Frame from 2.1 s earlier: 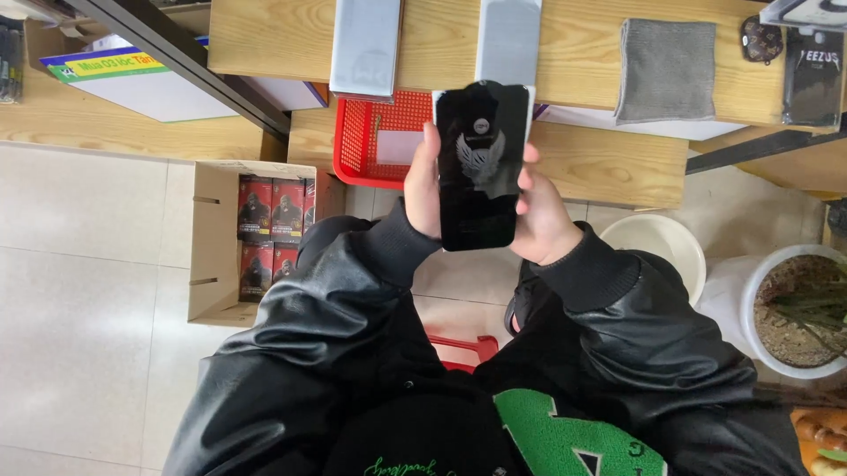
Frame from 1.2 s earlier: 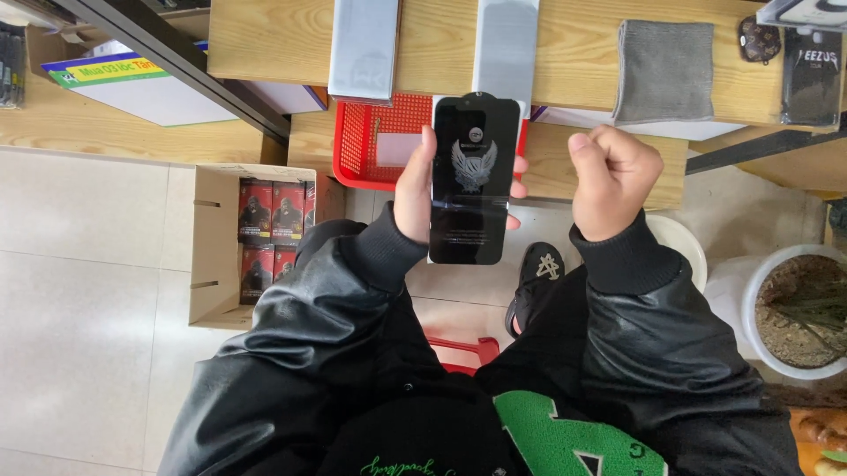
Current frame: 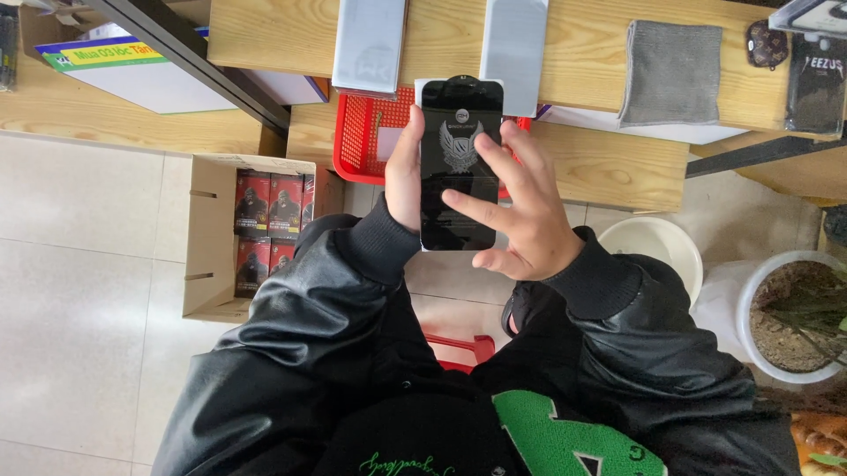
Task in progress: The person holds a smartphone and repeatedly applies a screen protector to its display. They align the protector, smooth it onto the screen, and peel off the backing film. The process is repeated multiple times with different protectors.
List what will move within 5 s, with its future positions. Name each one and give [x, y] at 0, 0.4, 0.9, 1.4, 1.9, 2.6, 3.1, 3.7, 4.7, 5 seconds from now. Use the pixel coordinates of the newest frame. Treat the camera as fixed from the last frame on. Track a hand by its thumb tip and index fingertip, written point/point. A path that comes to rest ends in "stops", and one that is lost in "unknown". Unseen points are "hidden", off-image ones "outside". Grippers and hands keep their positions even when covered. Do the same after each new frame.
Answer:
black screen protector with winged logo: [461, 164] [448, 154] [489, 194] [451, 158] [459, 162] [481, 193] [461, 161] [486, 177] [480, 183] [483, 190]
white paper sleeve with blue handwriting: [420, 95] [404, 86] [466, 123] [408, 90] [422, 96] [458, 120] [424, 101] [469, 129] [446, 115] [448, 115]
left hand: [415, 106]/[484, 107] [398, 99]/[481, 103] [462, 136]/[519, 145] [402, 101]/[482, 106] [414, 110]/[493, 121] [454, 132]/[518, 146] [413, 112]/[496, 125] [462, 140]/[505, 144] [442, 132]/[519, 149] [445, 128]/[516, 153]
right hand: [480, 261]/[445, 196] [475, 295]/[430, 234] [519, 196]/[509, 118] [464, 287]/[422, 223] [467, 288]/[424, 230] [525, 217]/[515, 134] [454, 293]/[412, 237] [492, 246]/[456, 174] [537, 182]/[538, 92] [540, 193]/[540, 99]

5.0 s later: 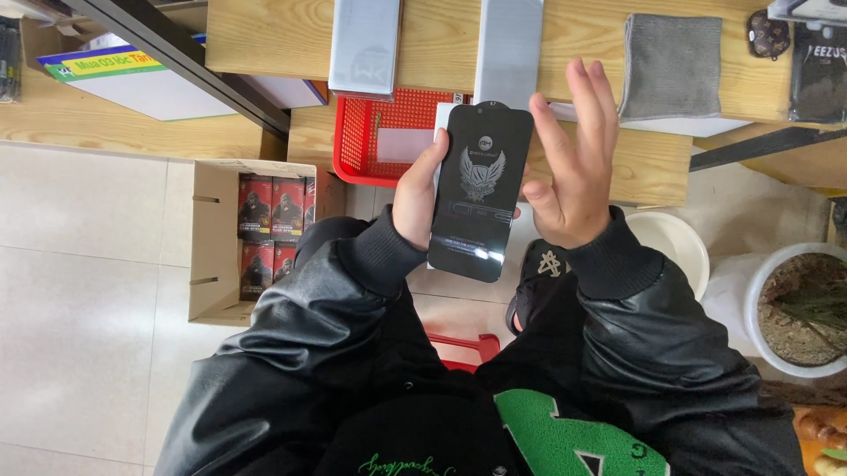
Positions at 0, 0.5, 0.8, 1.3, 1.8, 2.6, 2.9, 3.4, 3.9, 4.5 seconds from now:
black screen protector with winged logo: [479, 190] [442, 153] [412, 132] [403, 128] [427, 138] [403, 138] [408, 140] [430, 144] [449, 149] [495, 199]
white paper sleeve with blue handwriting: [442, 116] [393, 91] [361, 77] [427, 211] [411, 188] [431, 212] [433, 213] [418, 192] [428, 180] [479, 172]
left hand: [440, 129]/[512, 153] [397, 103]/[450, 98] [360, 88]/[382, 67] [352, 87]/[424, 64] [364, 97]/[409, 70] [337, 95]/[377, 57] [341, 95]/[381, 58] [373, 99]/[395, 63] [421, 110]/[427, 64] [508, 217]/[511, 119]
right hand: [535, 193]/[533, 98] [501, 243]/[481, 155] [492, 274]/[460, 192] [491, 283]/[453, 209] [466, 285]/[430, 224] [500, 256]/[474, 185] [498, 264]/[472, 192] [489, 285]/[452, 219] [490, 291]/[446, 226] [538, 232]/[498, 165]

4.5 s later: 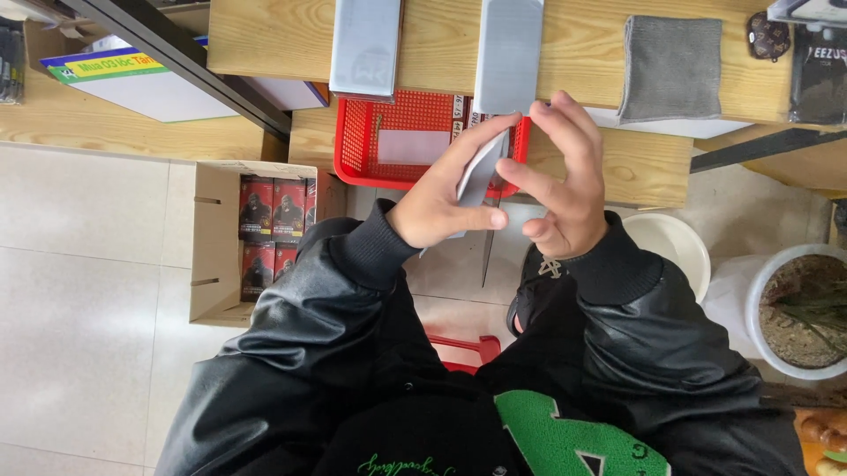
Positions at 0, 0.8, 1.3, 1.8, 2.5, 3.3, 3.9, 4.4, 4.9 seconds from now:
black screen protector with winged logo: [495, 198] [495, 172] [527, 169] [555, 162] [557, 164] [559, 159] stops
white paper sleeve with blue handwriting: [479, 172] [477, 146] [460, 134] [450, 130] [454, 126] [458, 127] stops
left hand: [508, 217]/[511, 119] [525, 202]/[484, 84] [476, 153]/[454, 80] [472, 143]/[452, 80] [472, 141]/[451, 83] [473, 143]/[457, 87] [474, 144]/[457, 88] [475, 144]/[463, 90] [477, 145]/[463, 91]
right hand: [538, 231]/[498, 165] [509, 174]/[511, 110] [572, 136]/[498, 117] [614, 126]/[518, 115] [617, 132]/[518, 119] [617, 121]/[533, 108] [621, 115]/[526, 117] [627, 121]/[532, 111] [628, 126]/[529, 108]

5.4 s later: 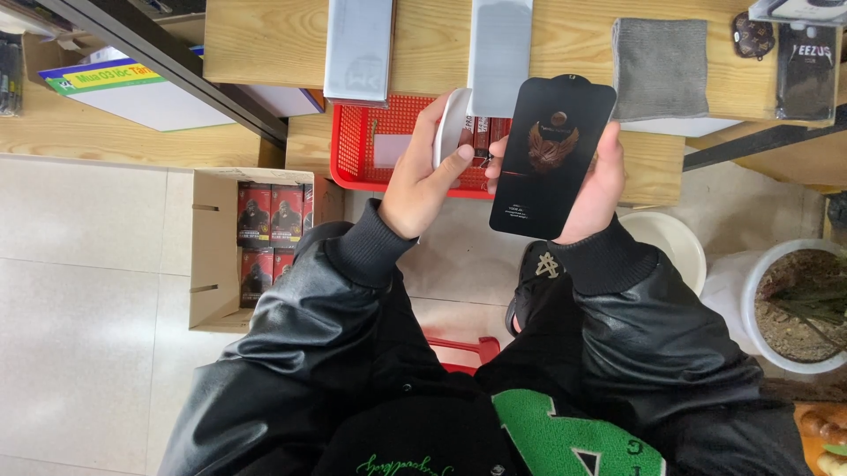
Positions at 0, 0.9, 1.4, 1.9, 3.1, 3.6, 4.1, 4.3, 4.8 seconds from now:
black screen protector with winged logo: [552, 157] [553, 160] [553, 160] [554, 159] [549, 157] [546, 155] [510, 158] [513, 136] [454, 139]
white paper sleeve with blue handwriting: [451, 130] [453, 130] [453, 131] [453, 131] [455, 132] [456, 132] [458, 139] [480, 152] [446, 234]
left hand: [468, 146]/[455, 96] [470, 148]/[456, 97] [471, 149]/[458, 98] [472, 145]/[458, 97] [472, 151]/[460, 100] [473, 153]/[468, 101] [482, 155]/[466, 94] [497, 172]/[493, 110] [422, 119]/[476, 118]
right hand: [613, 125]/[513, 117] [614, 126]/[514, 116] [617, 127]/[512, 125] [613, 128]/[526, 126] [608, 121]/[512, 112] [606, 117]/[513, 114] [517, 154]/[529, 91] [499, 159]/[534, 93] [533, 128]/[515, 128]

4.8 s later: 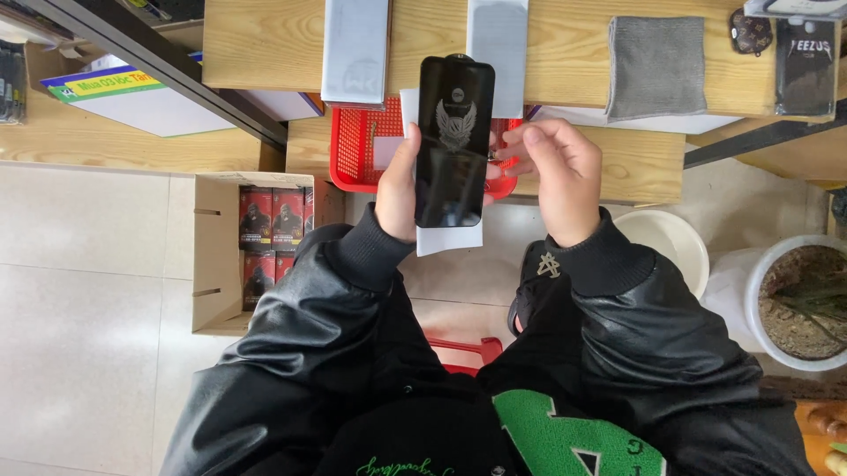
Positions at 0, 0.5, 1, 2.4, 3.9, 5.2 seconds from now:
black screen protector with winged logo: [453, 141] [446, 136] [457, 140] [480, 157] [599, 118] [581, 120]
white paper sleeve with blue handwriting: [446, 235] [441, 235] [444, 235] [436, 191] [472, 147] [474, 150]
left hand: [420, 122]/[474, 120] [405, 119]/[472, 119] [412, 129]/[470, 126] [446, 152]/[493, 139] [455, 153]/[469, 142] [461, 157]/[469, 151]
right hand: [531, 129]/[514, 129] [548, 128]/[536, 171] [516, 135]/[516, 175] [542, 143]/[535, 120] [683, 99]/[652, 63] [625, 111]/[646, 72]

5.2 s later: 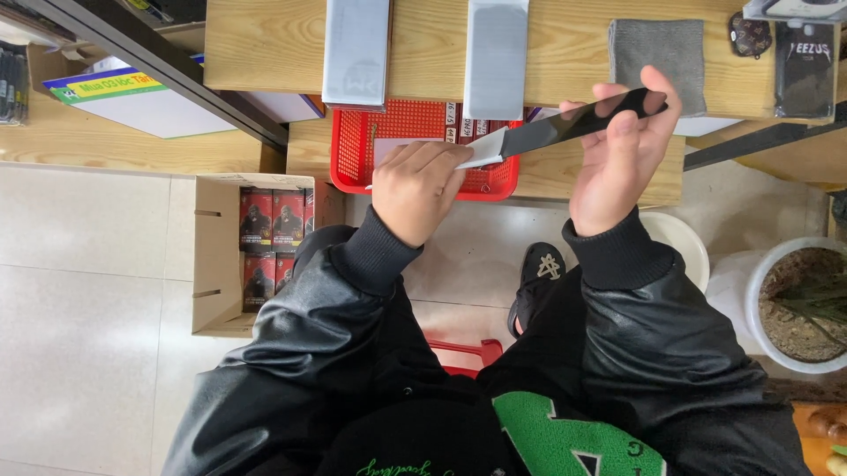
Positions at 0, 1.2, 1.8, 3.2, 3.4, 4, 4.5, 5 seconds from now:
white paper sleeve with blue handwriting: [474, 152] [467, 188] [436, 181] [473, 201] [478, 185] [461, 134] [468, 136] [463, 181]
left hand: [461, 159]/[468, 153] [475, 157]/[467, 154] [386, 110]/[400, 129] [479, 162]/[462, 177] [476, 166]/[477, 163] [465, 166]/[477, 162] [486, 203]/[499, 194] [440, 157]/[462, 160]
right hand: [623, 113]/[644, 74] [485, 174]/[494, 132] [451, 223]/[441, 218] [512, 157]/[507, 157] [502, 165]/[499, 156] [502, 160]/[505, 156] [520, 156]/[509, 162] [490, 174]/[487, 180]

